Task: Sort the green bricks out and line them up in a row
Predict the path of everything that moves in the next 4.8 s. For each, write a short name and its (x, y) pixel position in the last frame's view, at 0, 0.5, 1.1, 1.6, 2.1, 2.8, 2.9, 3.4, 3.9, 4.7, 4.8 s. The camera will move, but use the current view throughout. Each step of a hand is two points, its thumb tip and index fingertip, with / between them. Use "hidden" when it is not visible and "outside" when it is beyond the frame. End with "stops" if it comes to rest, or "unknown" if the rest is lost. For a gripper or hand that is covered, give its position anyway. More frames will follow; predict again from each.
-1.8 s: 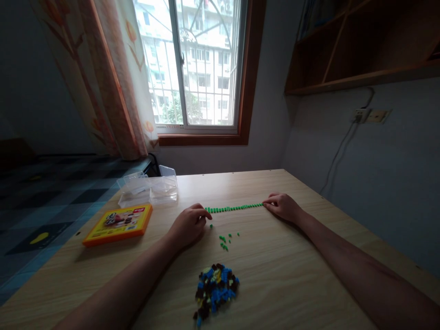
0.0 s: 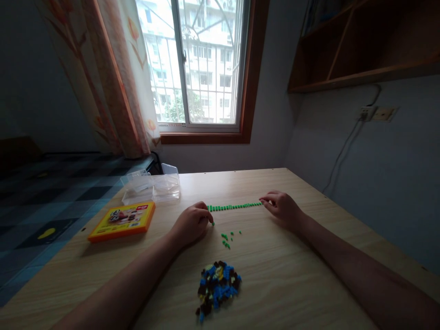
small green brick: (213, 224) (223, 224) (224, 222) (226, 223) (248, 213) (270, 201) stops
left hand: (204, 219)/(213, 225) (210, 220)/(221, 225) (210, 222)/(223, 223) (209, 218)/(221, 222) (208, 213)/(218, 214) (208, 214)/(218, 216) (208, 214)/(217, 216) (208, 214)/(217, 216) (209, 217)/(218, 220) (219, 233)/(223, 233) (218, 232)/(223, 231)
right hand: (263, 201)/(260, 202) (241, 222)/(234, 225) (239, 225)/(228, 224) (235, 227)/(226, 223) (268, 214)/(265, 218) (271, 201)/(269, 202) (271, 201)/(269, 202) (270, 201)/(269, 202) (266, 198)/(266, 200) (238, 239)/(229, 235) (239, 237)/(229, 233)

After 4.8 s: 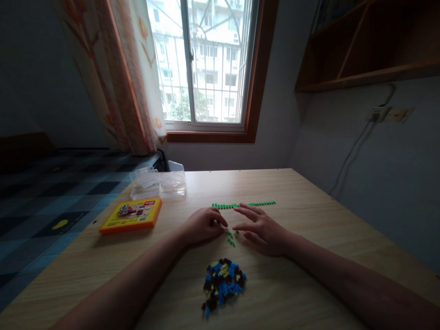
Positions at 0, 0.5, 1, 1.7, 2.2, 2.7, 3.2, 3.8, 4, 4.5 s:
left hand: (223, 230)/(228, 229) (223, 232)/(229, 231) (223, 233)/(229, 234) (219, 229)/(233, 231) (220, 229)/(231, 234) (217, 235)/(232, 240) (221, 236)/(232, 239) (221, 244)/(225, 242) (218, 236)/(222, 237) (222, 224)/(226, 223)
right hand: (244, 235)/(234, 230) (243, 236)/(233, 232) (244, 235)/(233, 230) (247, 227)/(237, 227) (245, 232)/(235, 228) (245, 249)/(236, 244) (245, 256)/(231, 244) (246, 244)/(243, 243) (245, 238)/(242, 240) (246, 250)/(241, 247)

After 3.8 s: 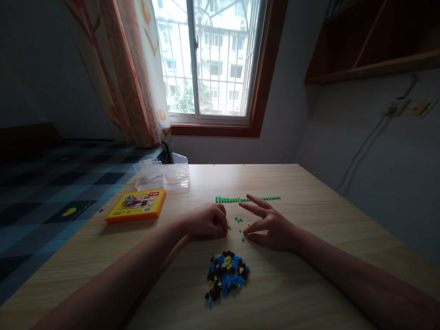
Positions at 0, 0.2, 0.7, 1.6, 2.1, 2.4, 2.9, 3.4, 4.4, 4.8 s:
small green brick: (243, 239) (243, 239) (245, 240) (246, 216) (247, 214) (252, 212) (248, 217) (248, 216) (247, 213) (247, 211)
left hand: (224, 237)/(228, 235) (221, 229)/(225, 230) (225, 217)/(229, 216) (227, 217)/(229, 218) (228, 211)/(229, 214) (227, 212)/(229, 215) (225, 212)/(229, 215) (225, 213)/(230, 215) (229, 220)/(239, 221) (235, 221)/(241, 218)
right hand: (249, 238)/(246, 237) (249, 231)/(245, 233) (249, 244)/(244, 240) (250, 218)/(247, 218) (253, 215)/(246, 216) (258, 212)/(251, 212) (254, 218)/(248, 218) (251, 217)/(247, 218) (257, 216)/(247, 216) (256, 215)/(246, 213)

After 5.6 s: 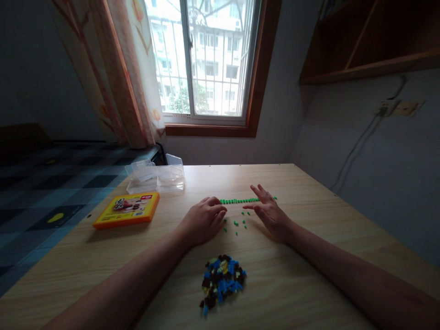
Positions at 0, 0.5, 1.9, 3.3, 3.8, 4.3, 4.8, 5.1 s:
small green brick: (243, 214) (245, 213) (258, 202) (277, 195) stops
small green brick: (236, 224) (236, 225) hidden (235, 211) stops
left hand: (223, 212)/(228, 214) (223, 225)/(236, 224) (232, 229)/(238, 216) (209, 201)/(215, 198) (210, 200)/(216, 201) (213, 202)/(218, 202) stops
right hand: (252, 207)/(243, 207) (252, 209)/(243, 212) (257, 202)/(256, 210) (279, 195)/(276, 196) stops

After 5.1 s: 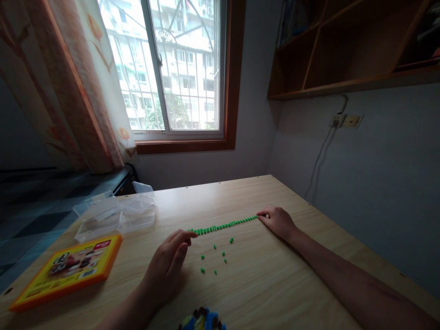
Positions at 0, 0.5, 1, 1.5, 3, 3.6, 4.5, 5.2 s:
small green brick: (232, 241) (232, 241) (232, 241) (232, 241) (232, 241) (232, 241) (232, 241) (247, 238)
right hand: (260, 216)/(257, 217) (260, 214)/(258, 215) (238, 244)/(231, 241) (258, 235)/(259, 239) (261, 216)/(258, 217) (250, 231)/(244, 230) (253, 236)/(249, 239) (252, 240)/(249, 244)

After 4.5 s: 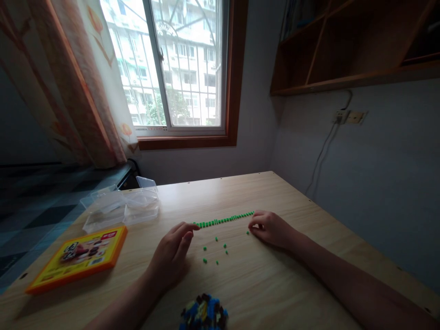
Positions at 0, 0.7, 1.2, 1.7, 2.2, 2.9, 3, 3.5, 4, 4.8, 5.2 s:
small green brick: (247, 233) (248, 231) (263, 211) stops
small green brick: (225, 246) (225, 246) (225, 246) (225, 246) (225, 246) (225, 247) (228, 247) (234, 245) (228, 248) stops
small green brick: (216, 239) (216, 239) (216, 239) (216, 239) (216, 239) (216, 239) (216, 239) (216, 239) (216, 240) (237, 236) (243, 233)
left hand: (192, 233)/(199, 233) (193, 233)/(200, 233) (192, 234)/(199, 234) (192, 234)/(199, 233) (192, 234)/(199, 233) (193, 234)/(200, 233) (193, 233)/(200, 233) (194, 234)/(201, 234) (210, 249)/(217, 243) (176, 227)/(184, 228) (175, 226)/(184, 227)
right hand: (253, 229)/(249, 232) (252, 233)/(249, 236) (265, 212)/(262, 215) (264, 210)/(261, 212) (265, 210)/(260, 211) (232, 251)/(224, 251) (235, 249)/(230, 252) (239, 245)/(235, 249) (231, 250)/(219, 240) (240, 238)/(239, 239) (246, 234)/(244, 236)

